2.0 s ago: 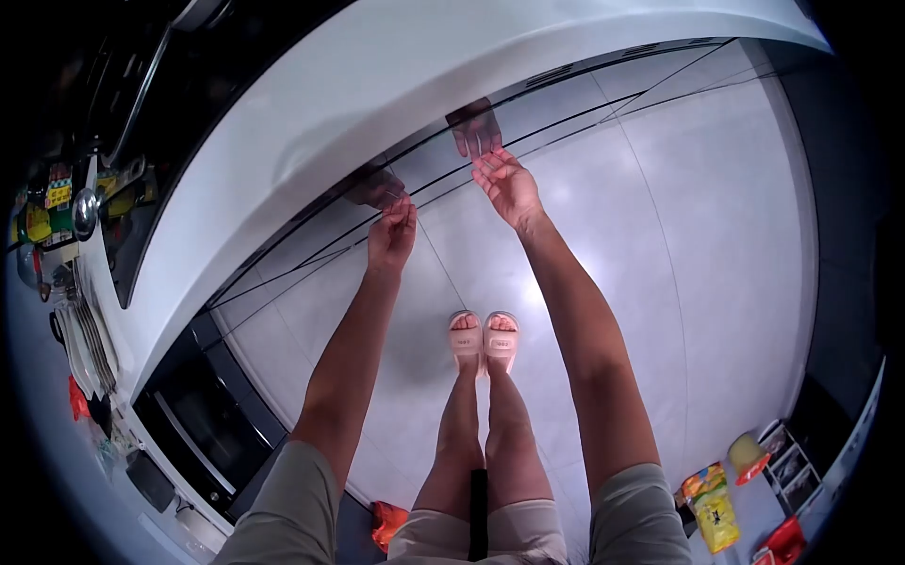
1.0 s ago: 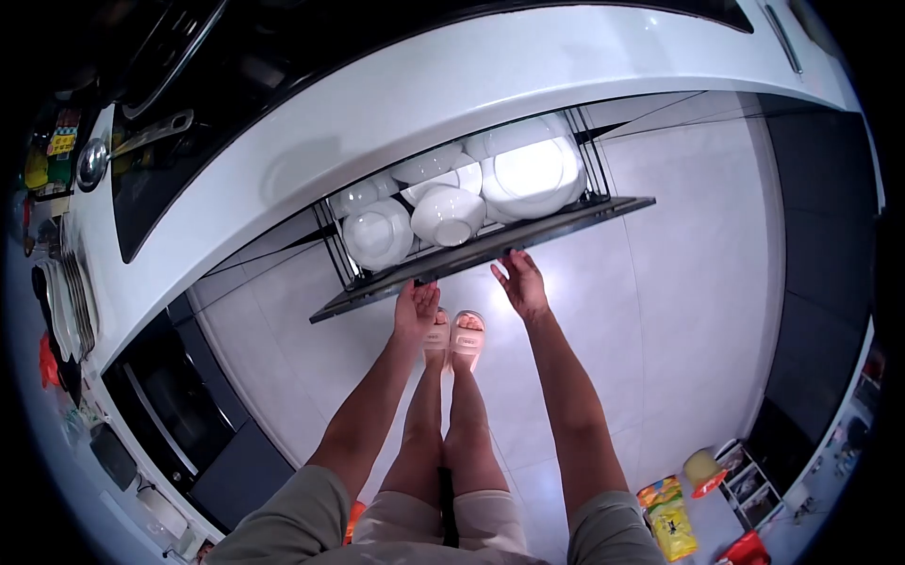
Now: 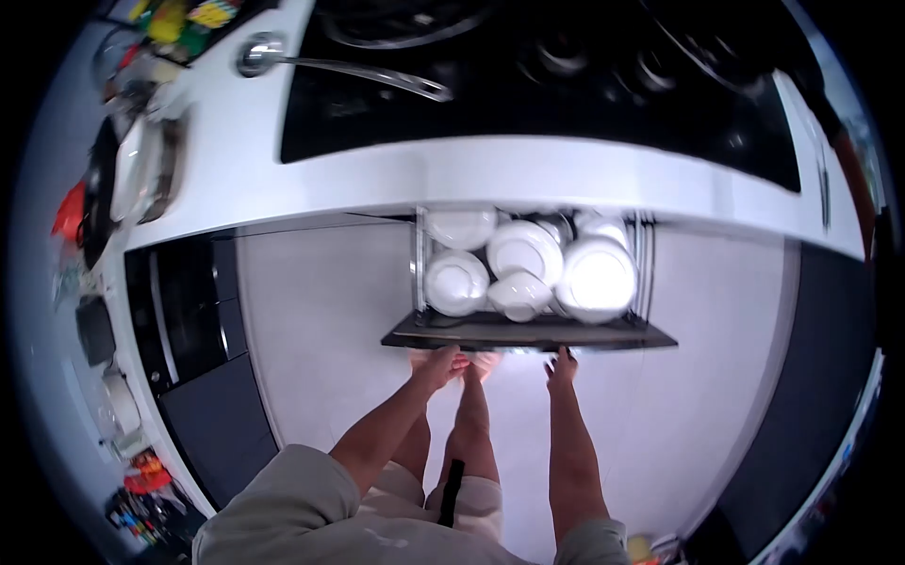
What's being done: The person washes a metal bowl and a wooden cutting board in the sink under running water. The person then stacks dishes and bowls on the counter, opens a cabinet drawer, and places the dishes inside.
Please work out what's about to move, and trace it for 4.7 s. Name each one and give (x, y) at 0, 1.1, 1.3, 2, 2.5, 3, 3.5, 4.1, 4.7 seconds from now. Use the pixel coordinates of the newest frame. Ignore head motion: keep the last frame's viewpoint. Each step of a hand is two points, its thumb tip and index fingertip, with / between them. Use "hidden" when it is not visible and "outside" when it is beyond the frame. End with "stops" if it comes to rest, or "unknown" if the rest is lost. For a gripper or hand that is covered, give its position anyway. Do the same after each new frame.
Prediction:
stack of white bowls: (134, 167) (122, 176) (124, 175) (91, 196) (85, 241) (326, 353) (458, 306) (455, 290) (453, 288)
left hand: (457, 346)/(460, 349) (119, 227)/(129, 226) (120, 229)/(131, 226) (132, 228)/(144, 211) (103, 252)/(121, 217) (316, 320)/(365, 322) (424, 294)/(443, 295) (424, 287)/(429, 293) (426, 287)/(431, 297)
right hand: (562, 346)/(561, 348) (128, 217)/(131, 214) (131, 222)/(132, 214) (90, 233)/(94, 222) (55, 298)/(58, 291) (299, 399)/(308, 392) (487, 306)/(482, 305) (480, 277)/(476, 275) (477, 272)/(477, 274)

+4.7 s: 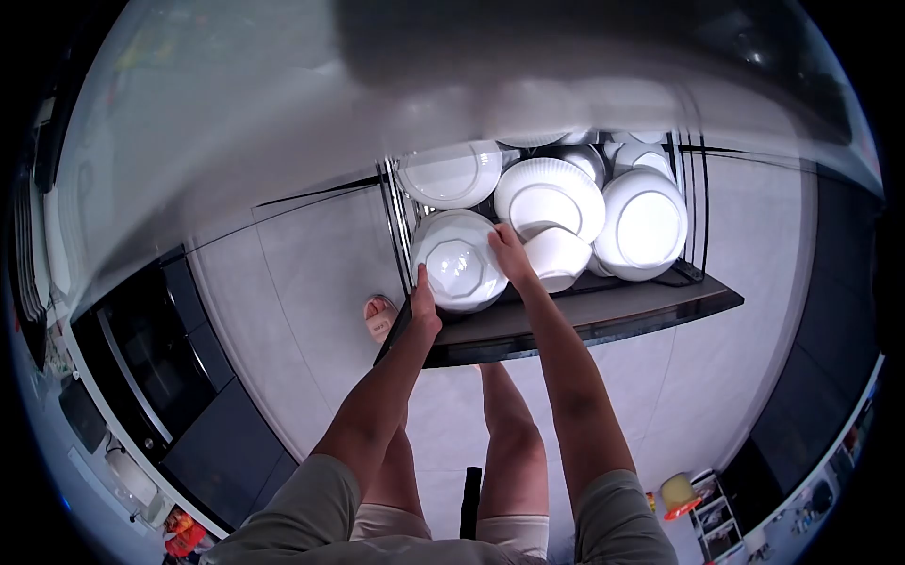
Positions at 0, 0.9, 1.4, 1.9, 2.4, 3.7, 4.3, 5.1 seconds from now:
stack of square striped plates: (31, 290) (31, 290) (31, 290) hidden (40, 275) (503, 296) (515, 266) (525, 259)
left hand: (421, 266)/(429, 274) (341, 322)/(357, 316) (39, 369)/(41, 356) unknown
right hand: (489, 232)/(488, 234) (377, 332)/(362, 299) unknown

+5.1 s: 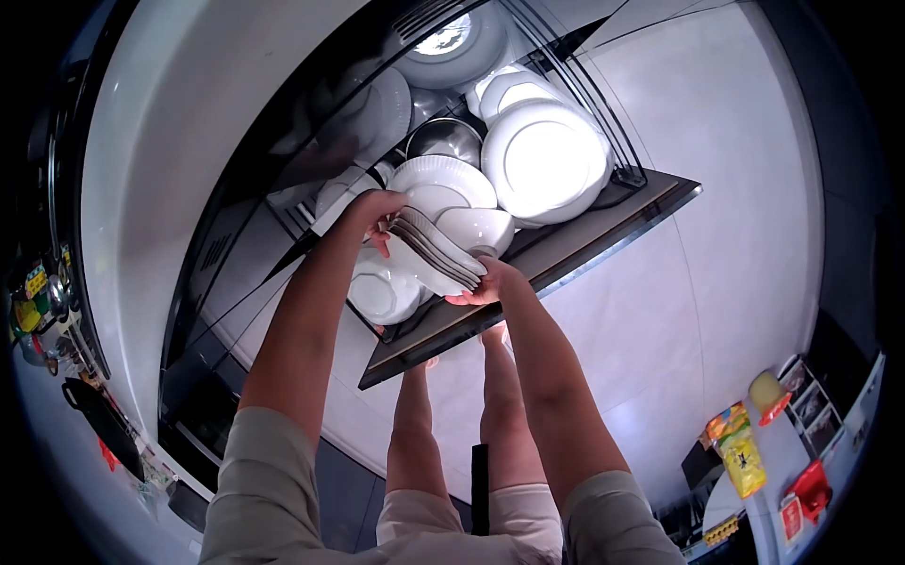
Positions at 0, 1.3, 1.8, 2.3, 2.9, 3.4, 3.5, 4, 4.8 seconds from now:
stack of white bowls: (382, 288) (380, 284) (379, 284) (382, 284) (381, 278) (380, 274) (380, 272) (378, 271) (372, 315)
stack of square striped plates: (431, 254) (445, 242) (429, 252) (425, 258) (422, 261) (426, 257) (424, 259) (431, 260) (472, 319)
left hand: (407, 207)/(403, 224) (346, 295)/(344, 299) (352, 293)/(354, 286) (356, 298)/(364, 297) (366, 300)/(369, 308) (365, 296)/(366, 309) (364, 294)/(366, 308) (352, 284)/(361, 297) (405, 397)/(413, 380)
right hand: (458, 263)/(444, 278) (508, 218)/(502, 236) (470, 239)/(505, 229) (457, 264)/(497, 223) (459, 267)/(493, 227) (469, 259)/(499, 228) (467, 263)/(499, 231) (479, 259)/(506, 229) (654, 413)/(674, 384)

